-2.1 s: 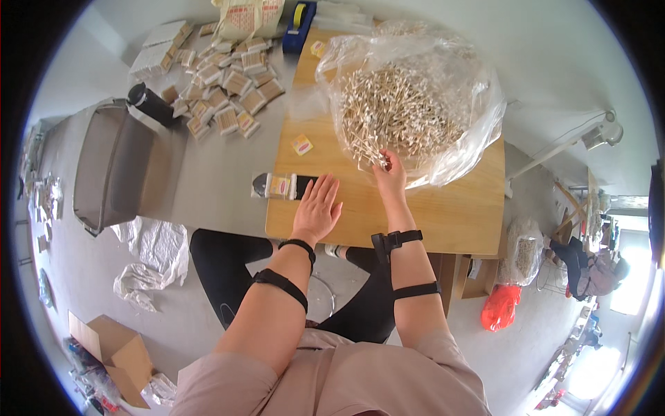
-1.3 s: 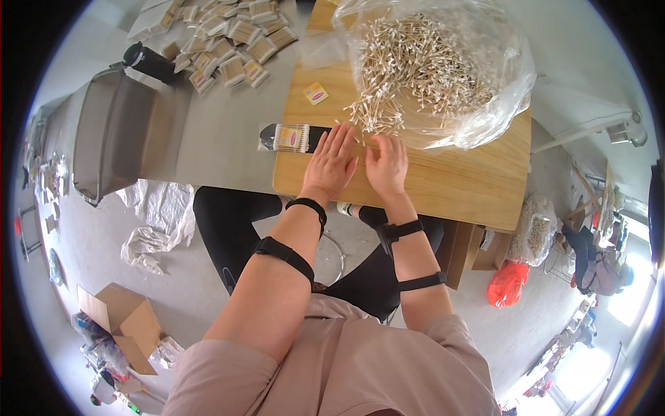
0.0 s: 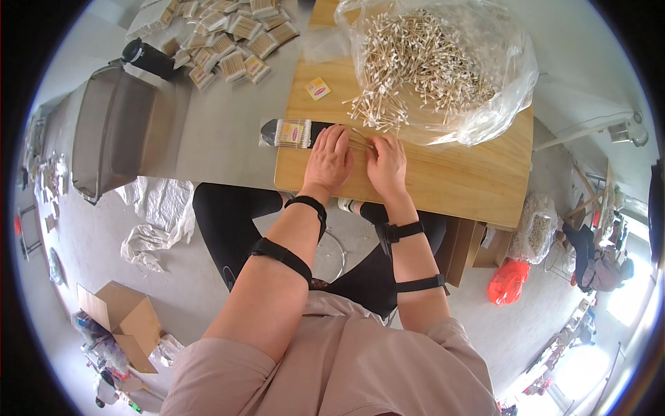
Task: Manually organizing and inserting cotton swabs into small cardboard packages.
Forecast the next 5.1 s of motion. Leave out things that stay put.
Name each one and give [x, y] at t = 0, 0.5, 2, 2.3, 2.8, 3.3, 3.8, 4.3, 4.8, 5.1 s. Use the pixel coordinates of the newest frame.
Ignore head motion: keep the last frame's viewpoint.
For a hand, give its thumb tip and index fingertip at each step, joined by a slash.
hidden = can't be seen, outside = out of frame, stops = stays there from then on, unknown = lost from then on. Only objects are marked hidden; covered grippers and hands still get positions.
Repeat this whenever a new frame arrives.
small bunch of aligned cotton swabs: [359, 141] [363, 151] hidden [366, 153] [363, 149] stops
right hand: [370, 150]/[370, 142] [386, 134]/[399, 127] [413, 136]/[419, 126] [419, 135]/[425, 130] [372, 147]/[370, 144] [387, 137]/[399, 135] [411, 152]/[415, 149] [384, 149]/[381, 142] [369, 145]/[370, 141] [370, 145]/[370, 144]

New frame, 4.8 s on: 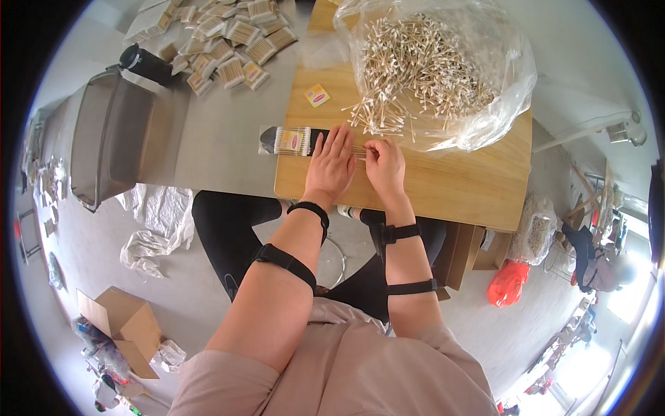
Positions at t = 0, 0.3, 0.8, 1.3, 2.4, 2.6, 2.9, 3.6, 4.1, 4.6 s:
right hand: [368, 151]/[369, 147] [369, 151]/[369, 150] [373, 155]/[368, 149] [411, 139]/[417, 135] [399, 137]/[401, 132] [395, 146]/[397, 143] [402, 152]/[405, 152] [379, 147]/[380, 146] [385, 156]/[385, 154] [395, 154]/[396, 154]

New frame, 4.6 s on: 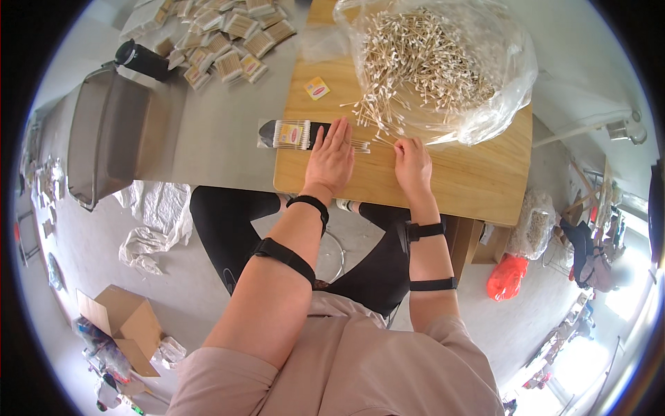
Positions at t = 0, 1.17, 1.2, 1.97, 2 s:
left hand: [351, 150]/[347, 124] [348, 148]/[343, 122] [347, 147]/[343, 121] [349, 100]/[344, 71] [352, 90]/[347, 62]
right hand: [394, 147]/[395, 148] [412, 150]/[413, 150] [413, 150]/[413, 150] [461, 149]/[453, 152] [467, 149]/[460, 151]

